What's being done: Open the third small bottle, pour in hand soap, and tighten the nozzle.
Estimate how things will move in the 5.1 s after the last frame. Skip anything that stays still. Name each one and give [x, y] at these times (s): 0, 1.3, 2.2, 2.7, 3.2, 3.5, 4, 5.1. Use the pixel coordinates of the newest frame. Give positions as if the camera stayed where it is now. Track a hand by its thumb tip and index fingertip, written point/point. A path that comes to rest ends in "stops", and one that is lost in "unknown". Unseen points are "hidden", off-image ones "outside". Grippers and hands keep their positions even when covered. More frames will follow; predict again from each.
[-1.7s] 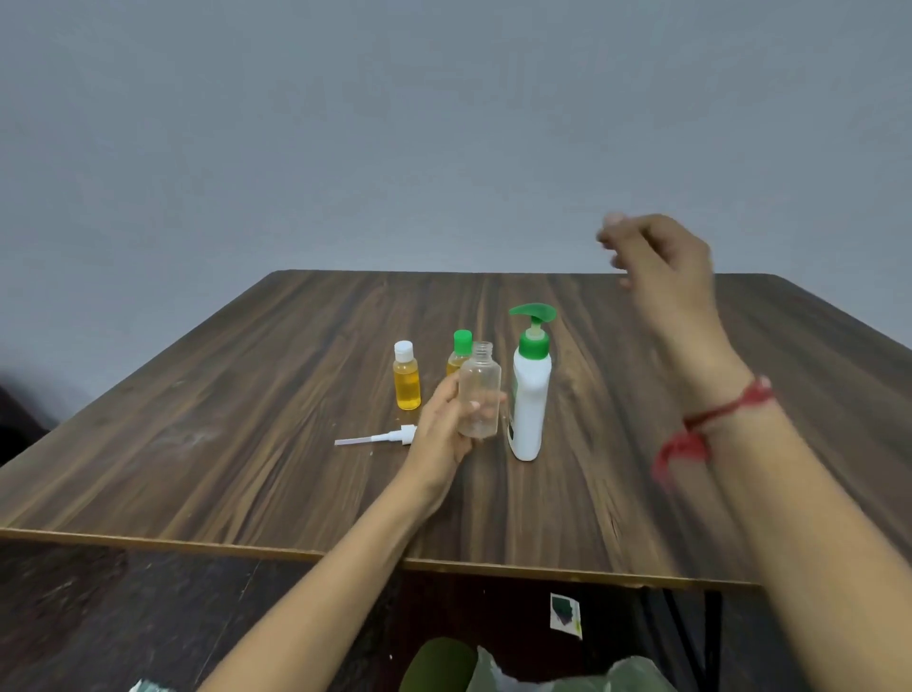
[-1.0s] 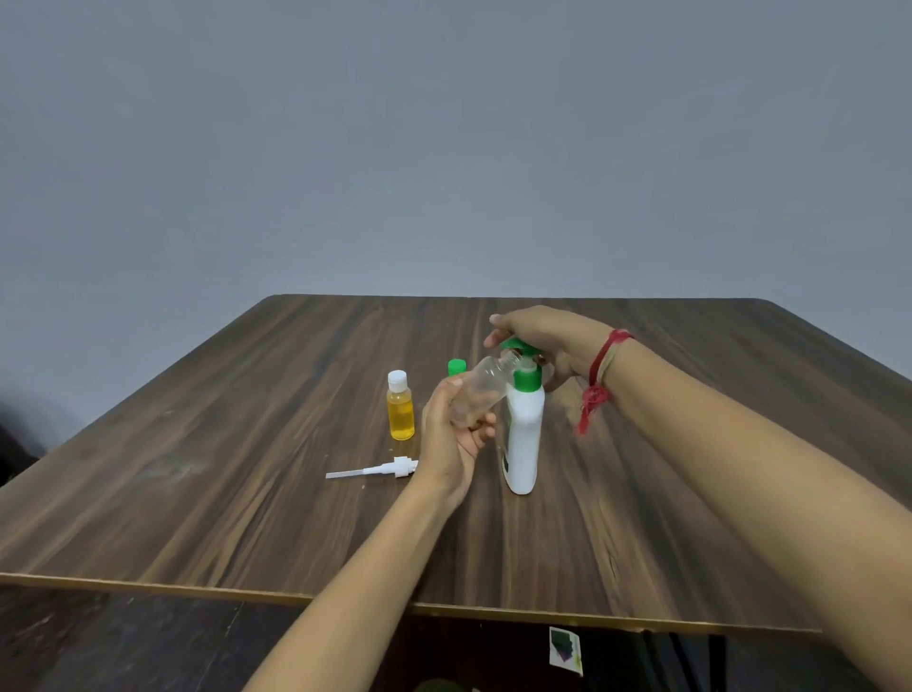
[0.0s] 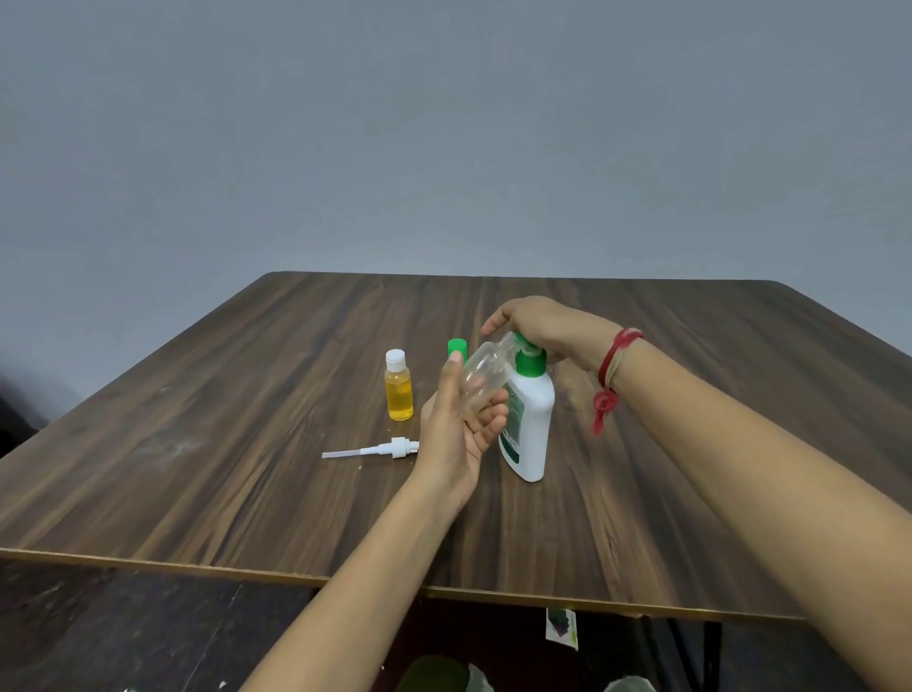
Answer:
left hand: [459, 352]/[493, 368] [451, 358]/[501, 418] [454, 362]/[489, 418] stops

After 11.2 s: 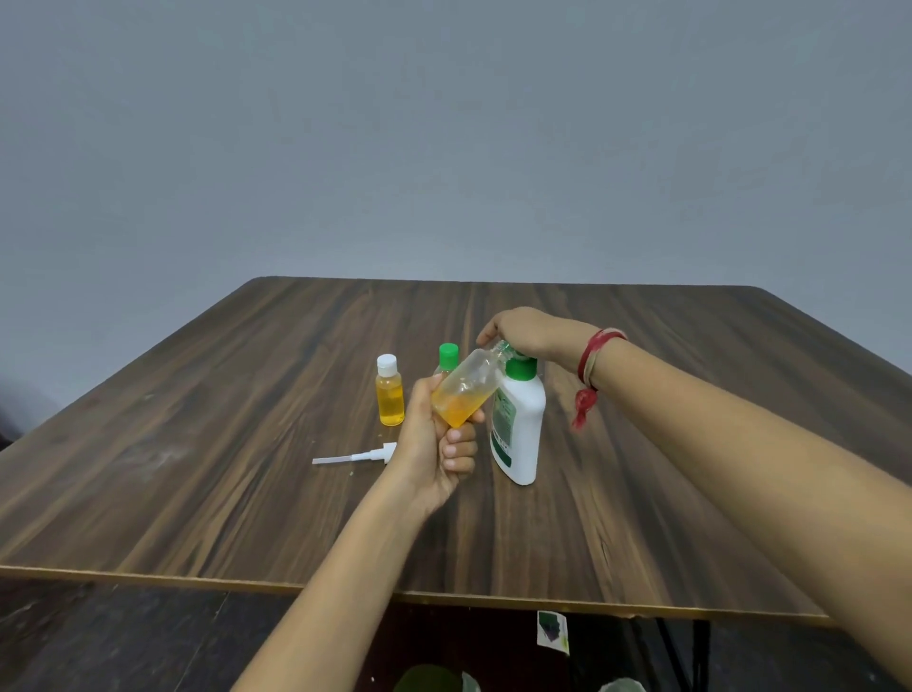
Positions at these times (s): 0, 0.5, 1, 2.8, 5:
right hand: [499, 342]/[484, 343] [500, 336]/[487, 337] [516, 341]/[490, 342] [523, 342]/[503, 350] [514, 339]/[489, 335]

